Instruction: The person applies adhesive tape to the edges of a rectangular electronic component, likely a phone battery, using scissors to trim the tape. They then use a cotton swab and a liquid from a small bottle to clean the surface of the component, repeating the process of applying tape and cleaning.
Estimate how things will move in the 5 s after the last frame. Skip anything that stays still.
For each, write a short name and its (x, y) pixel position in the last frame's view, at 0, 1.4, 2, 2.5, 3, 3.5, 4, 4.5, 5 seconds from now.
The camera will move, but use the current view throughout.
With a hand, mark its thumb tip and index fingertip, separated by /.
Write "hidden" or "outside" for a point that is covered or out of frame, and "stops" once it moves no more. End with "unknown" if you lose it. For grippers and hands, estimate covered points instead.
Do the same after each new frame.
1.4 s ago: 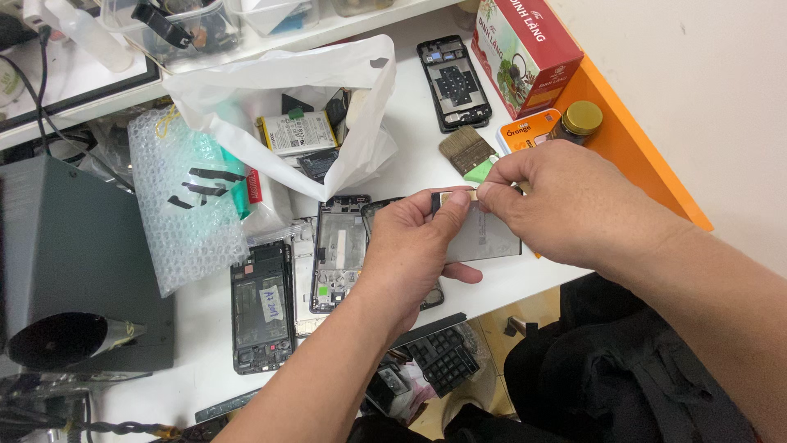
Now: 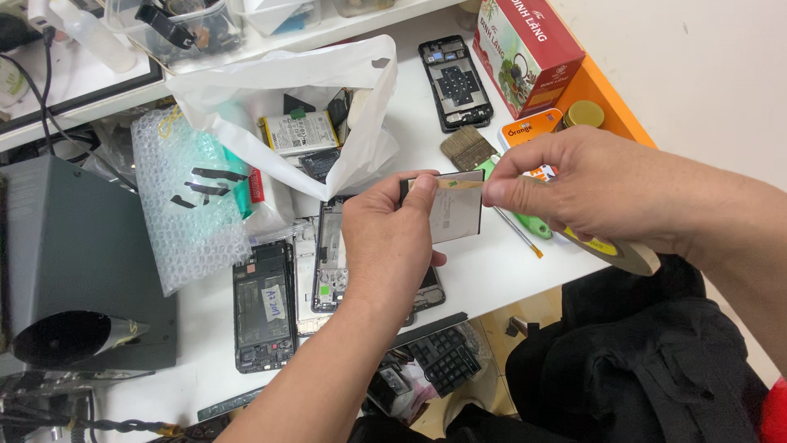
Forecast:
silver phone battery: (448, 209) (457, 211) (455, 211) (458, 216) (456, 218) (462, 231) (468, 230) (470, 231) (466, 244)
roll of brown adhesive tape: (605, 244) (610, 227) (603, 227) (602, 231) (597, 230) (599, 232) (601, 229) (602, 226) (584, 228)
left hand: (430, 176)/(442, 176) (430, 170)/(449, 177) (430, 169)/(450, 177) (450, 184)/(453, 187) (459, 180)/(452, 188) (469, 196)/(449, 212) (485, 191)/(474, 197) (497, 197)/(484, 191) (485, 206)/(473, 211)
right hand: (483, 199)/(498, 213) (505, 173)/(523, 211) (508, 169)/(522, 209) (503, 171)/(519, 208) (502, 171)/(522, 213) (501, 181)/(513, 212) (507, 172)/(518, 213) (505, 177)/(518, 209) (493, 195)/(505, 214)

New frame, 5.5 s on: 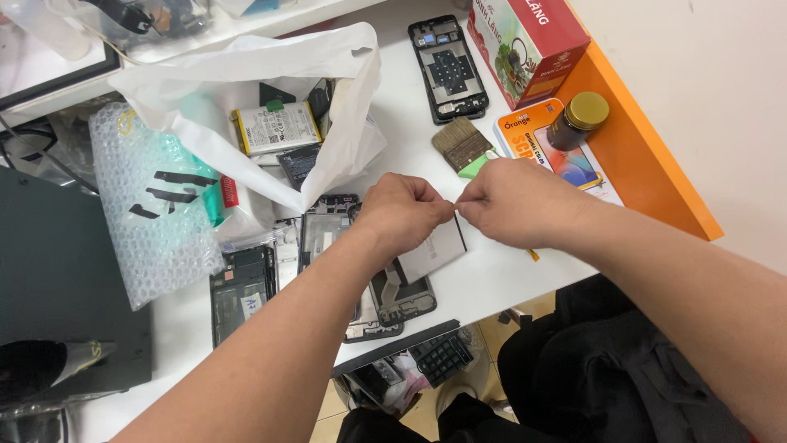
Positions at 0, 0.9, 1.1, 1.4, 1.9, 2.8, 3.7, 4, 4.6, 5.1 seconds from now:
silver phone battery: (432, 247) (442, 236) (442, 232) hidden hidden (397, 362) stops
roll of brown adhesive tape: (559, 218) (516, 195) (528, 189) (546, 252) stops
left hand: (450, 212)/(436, 219) (419, 223)/(420, 212) (415, 212)/(421, 191) (377, 187)/(393, 152) outside/(201, 361) outside outside outside outside outside
right hand: (461, 212)/(460, 212) (481, 228)/(445, 177) (467, 210)/(458, 175) (427, 199)/(419, 182) (279, 421)/(265, 373) outside outside outside outside outside

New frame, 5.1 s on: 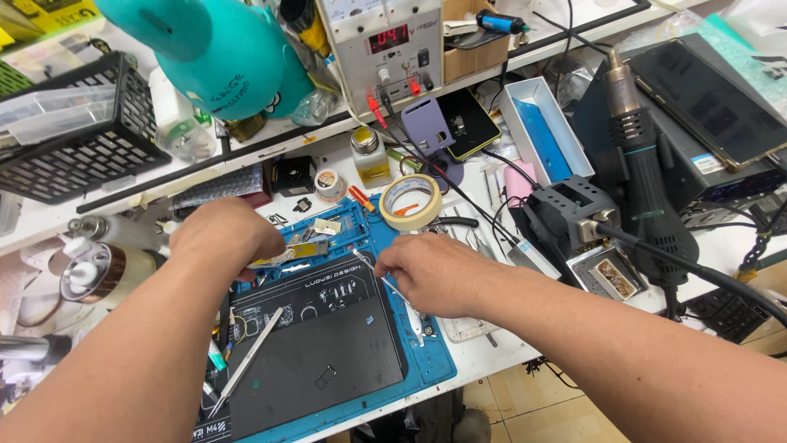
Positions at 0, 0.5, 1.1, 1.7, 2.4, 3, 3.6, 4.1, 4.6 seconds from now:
gold-handled scissors: (252, 265) (480, 224) outside outside outside outside outside outside outside
left hand: (271, 253)/(257, 255) (380, 135)/(346, 150) outside outside outside outside/(756, 125) outside/(782, 119) outside/(780, 129) outside/(775, 134)
right hand: (401, 277)/(383, 277) (418, 193)/(394, 202) outside outside outside outside outside outside outside

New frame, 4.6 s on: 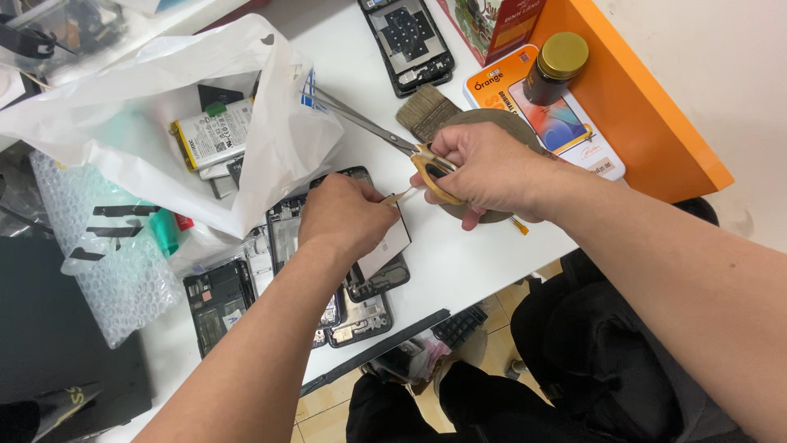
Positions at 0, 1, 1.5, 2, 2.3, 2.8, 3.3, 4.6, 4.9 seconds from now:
silver phone battery: (384, 244) (400, 264) (405, 271) (406, 275) (405, 276) (409, 277) stops
roll of brown adhesive tape: (487, 162) (474, 209) stops
gold-handled scissors: (406, 145) (490, 262) (492, 270) (485, 269) (483, 269) stops
left hand: (394, 211)/(383, 215) (393, 241)/(407, 222) (398, 243)/(408, 222) (401, 245)/(406, 225) (398, 246)/(401, 230) (396, 253)/(412, 220) (388, 258)/(415, 219) stops
right hand: (422, 193)/(422, 177) (487, 306)/(510, 299) (487, 317)/(550, 313) (484, 313)/(549, 310) (482, 316)/(533, 298) (480, 315)/(531, 302) (483, 304)/(528, 293) (482, 306)/(529, 299) (482, 306)/(535, 298)

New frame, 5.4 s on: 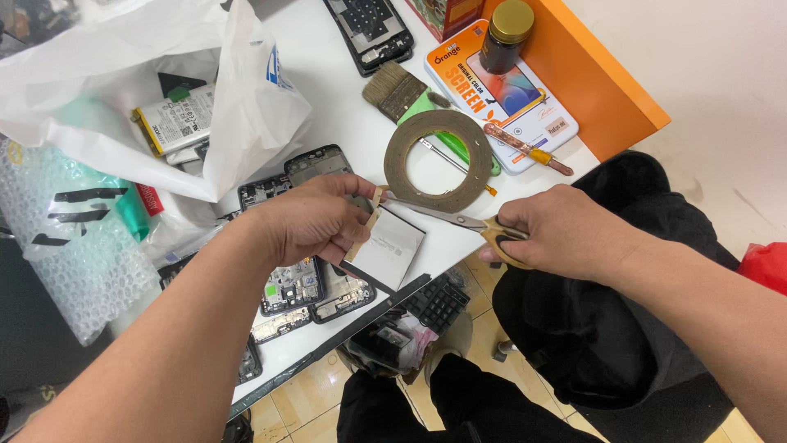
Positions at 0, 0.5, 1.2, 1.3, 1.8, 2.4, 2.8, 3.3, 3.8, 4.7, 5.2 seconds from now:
silver phone battery: (385, 247) (377, 267) (347, 270) (349, 268) (379, 219) (398, 180) (391, 166) (408, 187) (412, 187) (389, 175) (369, 150)
gold-handled scissors: (469, 223) (416, 140) (409, 139) (418, 129) (442, 153) stops
white toothbrush with orange handle: (499, 133) (499, 133) (499, 133) (499, 133) hidden hidden hidden hidden hidden (521, 113) (507, 92)
left hand: (363, 236)/(380, 200) (361, 255)/(385, 224) (328, 250)/(347, 196) (330, 249)/(345, 203) (346, 208)/(358, 181) (363, 176)/(348, 128) (358, 141)/(352, 140) (363, 133)/(368, 146) (394, 111)/(400, 128) (397, 165)/(419, 157) (325, 110)/(405, 117)
right hand: (474, 263)/(511, 246) (445, 179)/(456, 158) (448, 168)/(456, 137) (448, 163)/(462, 130) (421, 134)/(438, 128) (396, 94)/(392, 118) (408, 95)/(401, 126) (391, 135)/(414, 167) (415, 142)/(427, 167) (536, 138)/(549, 115) (528, 94)/(521, 120)

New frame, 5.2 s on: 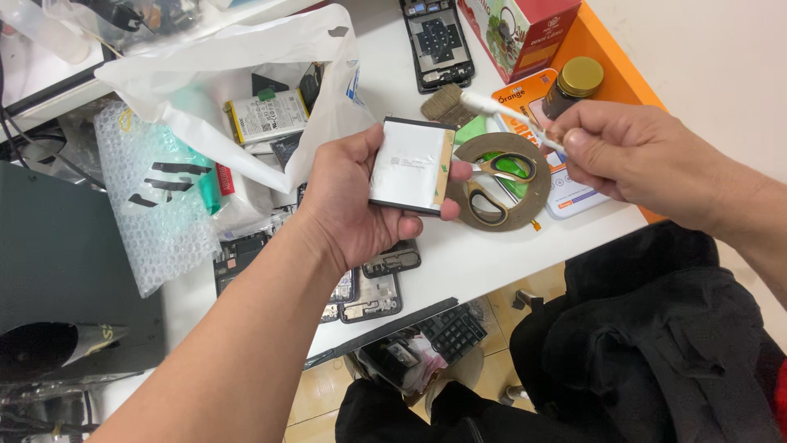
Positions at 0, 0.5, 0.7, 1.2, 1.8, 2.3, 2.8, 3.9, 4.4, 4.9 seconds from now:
white toothbrush with orange handle: (545, 135) (533, 152) (527, 155) (519, 178) (527, 138) (500, 161) (527, 130) (550, 114) (548, 136) (550, 130)
left hand: (381, 126)/(449, 142) (382, 133)/(449, 146) (383, 131)/(448, 144) (384, 141)/(444, 163) (389, 137)/(454, 160) (393, 133)/(454, 162) (389, 134)/(453, 156) (388, 128)/(454, 147) stops
right hand: (564, 139)/(554, 161) (549, 163)/(548, 177) (545, 160)/(538, 170) (539, 172)/(533, 183) (536, 130)/(532, 139) (524, 148)/(514, 154) (542, 121)/(537, 130) (568, 110)/(558, 119) (562, 145)/(554, 155) (577, 132)/(569, 142)

